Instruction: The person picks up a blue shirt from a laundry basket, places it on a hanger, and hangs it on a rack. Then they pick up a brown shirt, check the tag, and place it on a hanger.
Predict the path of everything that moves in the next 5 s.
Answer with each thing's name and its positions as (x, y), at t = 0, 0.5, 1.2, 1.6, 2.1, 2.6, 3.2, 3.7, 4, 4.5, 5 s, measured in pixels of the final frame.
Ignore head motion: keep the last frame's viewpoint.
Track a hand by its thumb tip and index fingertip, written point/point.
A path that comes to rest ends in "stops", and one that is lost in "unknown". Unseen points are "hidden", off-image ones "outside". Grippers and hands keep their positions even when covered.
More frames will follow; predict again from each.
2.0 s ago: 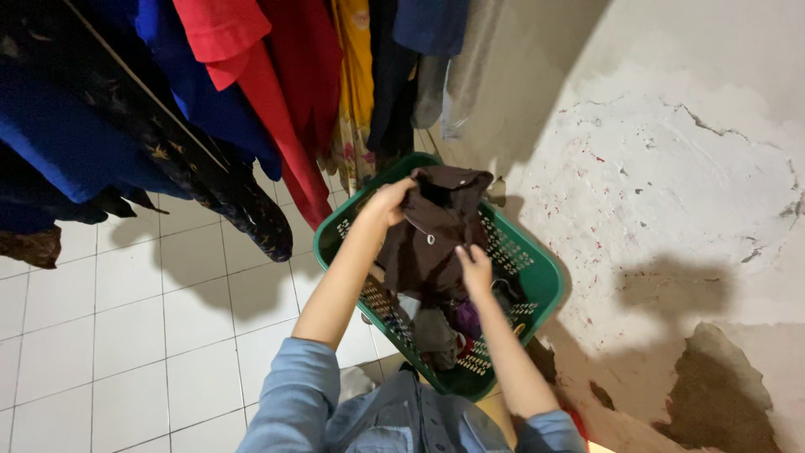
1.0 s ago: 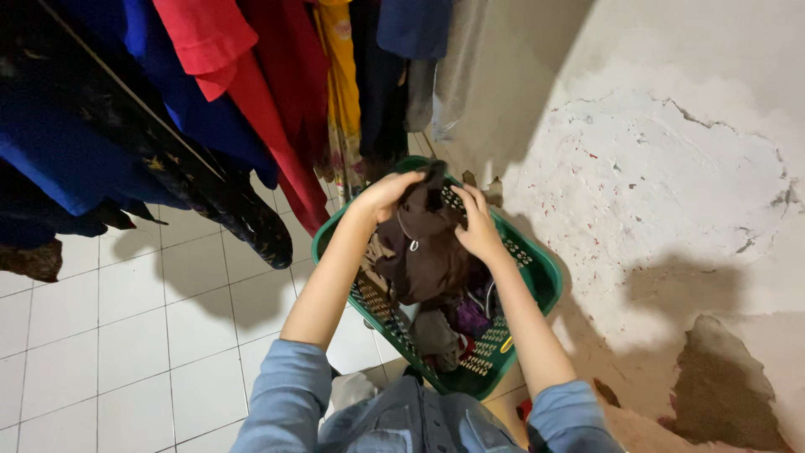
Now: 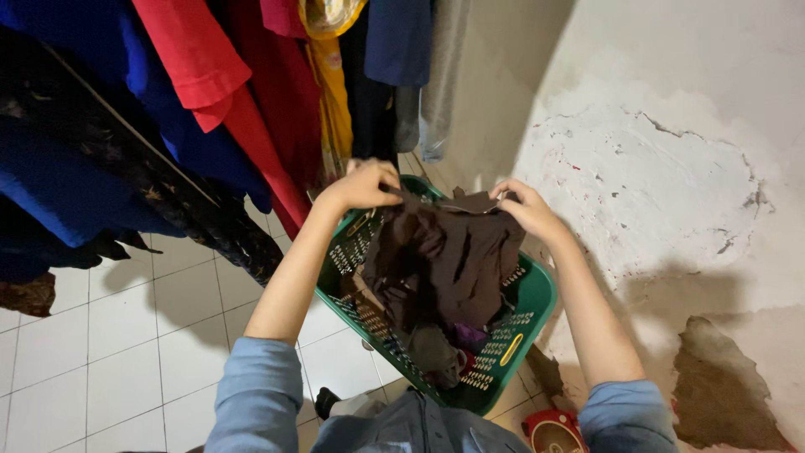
dark brown shirt: (443, 258) (433, 265) (434, 266) (447, 273) (479, 273) (428, 277) (423, 285) (424, 297) (432, 306) (427, 307) (415, 299)
left hand: (397, 204)/(395, 197) (416, 196)/(420, 210) (437, 213)/(435, 219) (441, 230)/(451, 207) (447, 230)/(445, 219) (440, 235)/(445, 212) (432, 239)/(440, 232) (446, 254)/(439, 249) (456, 256)/(455, 249) (457, 253)/(456, 247) (440, 248)/(437, 245)
right hand: (501, 202)/(493, 197) (486, 190)/(481, 186) (484, 228)/(497, 205) (476, 234)/(471, 228) (550, 242)/(544, 245) (454, 235)/(463, 231) (462, 241)/(468, 237) (460, 256)/(464, 254) (465, 267)/(471, 262) (468, 264)/(473, 260) (453, 257)/(460, 255)

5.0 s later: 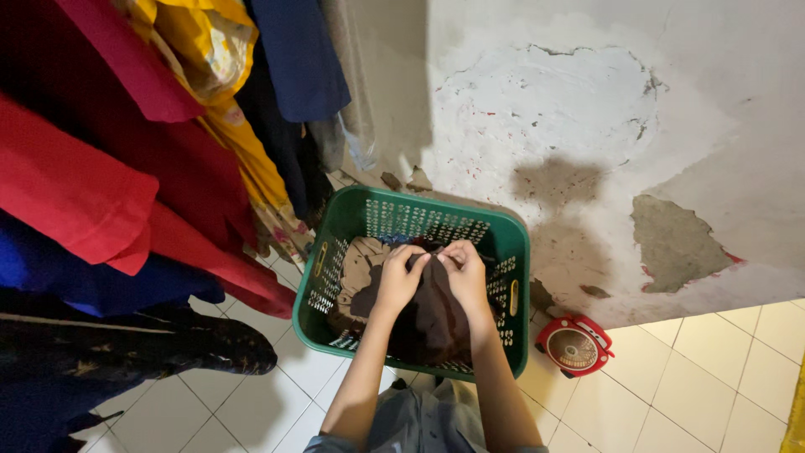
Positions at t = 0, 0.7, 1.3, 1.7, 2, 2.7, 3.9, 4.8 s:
dark brown shirt: (428, 315) (428, 303) (439, 282) (446, 273) (458, 274) (472, 274) (448, 281) (455, 281)
left hand: (428, 256)/(423, 254) (394, 260)/(390, 257) (415, 227)/(417, 234) (466, 211)/(471, 203) (474, 202)/(478, 195) (476, 235)/(469, 232) (447, 248)/(442, 246) (442, 234)/(449, 254)
right hand: (440, 255)/(446, 249) (464, 261)/(474, 257) (489, 216)/(501, 218) (491, 221)/(504, 214) (497, 229)/(507, 215) (488, 221)/(498, 215) (447, 236)/(456, 228) (474, 233)/(469, 234)

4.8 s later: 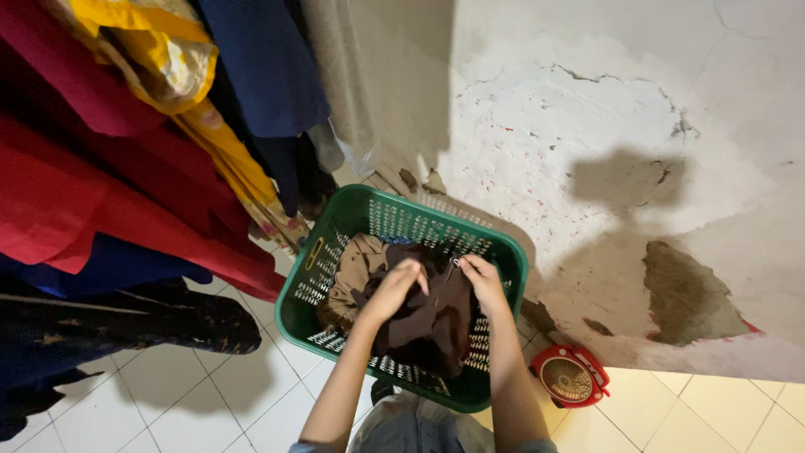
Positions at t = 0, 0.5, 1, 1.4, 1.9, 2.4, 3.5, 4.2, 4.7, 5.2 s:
dark brown shirt: (430, 312) (451, 314) (518, 298) (522, 313) (520, 327) (525, 334) (518, 339) (510, 339) (513, 336) (507, 331)
left hand: (421, 264)/(425, 286) (481, 272)/(486, 257) (499, 231)/(487, 215) (506, 233)/(497, 230) (518, 256)/(519, 248) (521, 258)/(521, 252) (527, 277)/(525, 265) (518, 282)/(515, 271) (511, 277)/(497, 253) (500, 265)/(480, 246)
right hand: (461, 262)/(457, 262) (520, 261)/(516, 258) (618, 243)/(610, 241) (576, 251)/(580, 247) (555, 265)/(559, 257) (553, 273)/(557, 265) (543, 276)/(546, 268) (531, 267)/(529, 261) (528, 279)/(528, 268) (518, 262)/(519, 253)

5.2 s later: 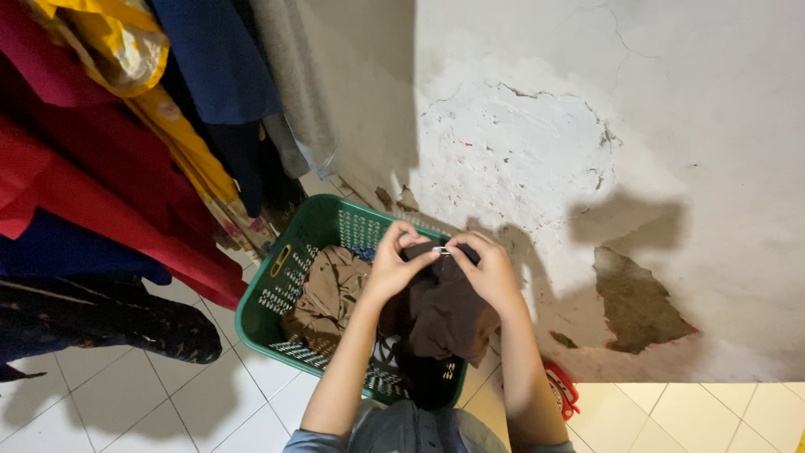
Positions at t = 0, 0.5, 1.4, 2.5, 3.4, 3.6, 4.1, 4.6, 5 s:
dark brown shirt: (443, 315) (437, 311) (360, 285) (388, 287) (353, 288) (361, 288) (370, 298) (408, 270) (391, 249)
left hand: (437, 254)/(418, 236) (427, 272)/(421, 247) (358, 207)/(371, 201) (324, 249)/(332, 229) (280, 250)/(274, 209) (283, 253)/(285, 206) (312, 247)/(313, 242) (363, 219)/(366, 198) (338, 257)/(343, 256)
right hand: (451, 250)/(452, 241) (466, 251)/(459, 243) (373, 243)/(389, 218) (424, 234)/(430, 230) (448, 256)/(452, 251) (469, 245)/(478, 241) (475, 288)/(471, 291) (484, 238)/(489, 232) (437, 246)/(443, 230)

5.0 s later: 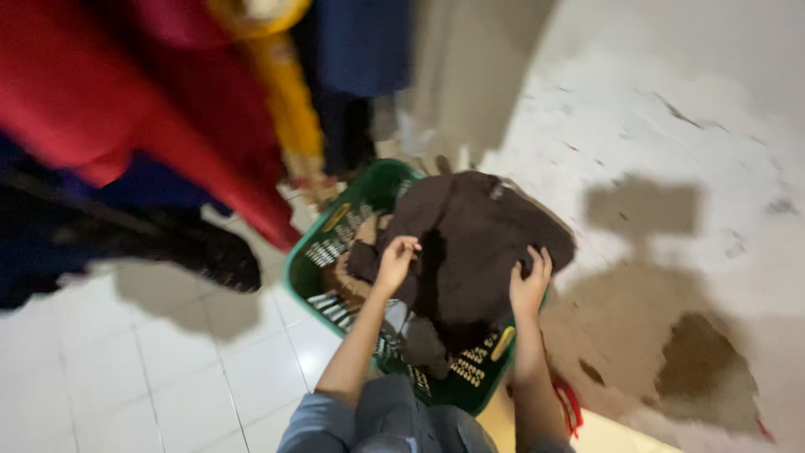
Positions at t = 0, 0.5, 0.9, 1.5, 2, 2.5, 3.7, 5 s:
left hand: (412, 241)/(417, 241) (291, 276)/(299, 270) (141, 323)/(152, 314) outside outside outside unknown
right hand: (518, 263)/(530, 248) (367, 262)/(365, 252) (240, 284)/(236, 276) (23, 373)/(15, 372) outside outside unknown

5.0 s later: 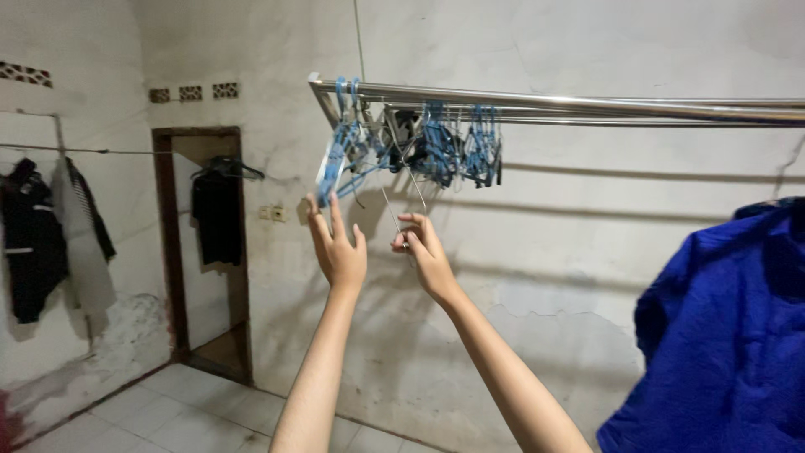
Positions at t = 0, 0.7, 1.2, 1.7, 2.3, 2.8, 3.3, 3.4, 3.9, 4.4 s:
silver wire hanger: (398, 195) outside outside hidden hidden hidden hidden hidden hidden hidden
left hand: (354, 225)/(331, 193) (439, 389)/(469, 377) outside outside unknown
right hand: (408, 232)/(399, 216) outside unknown

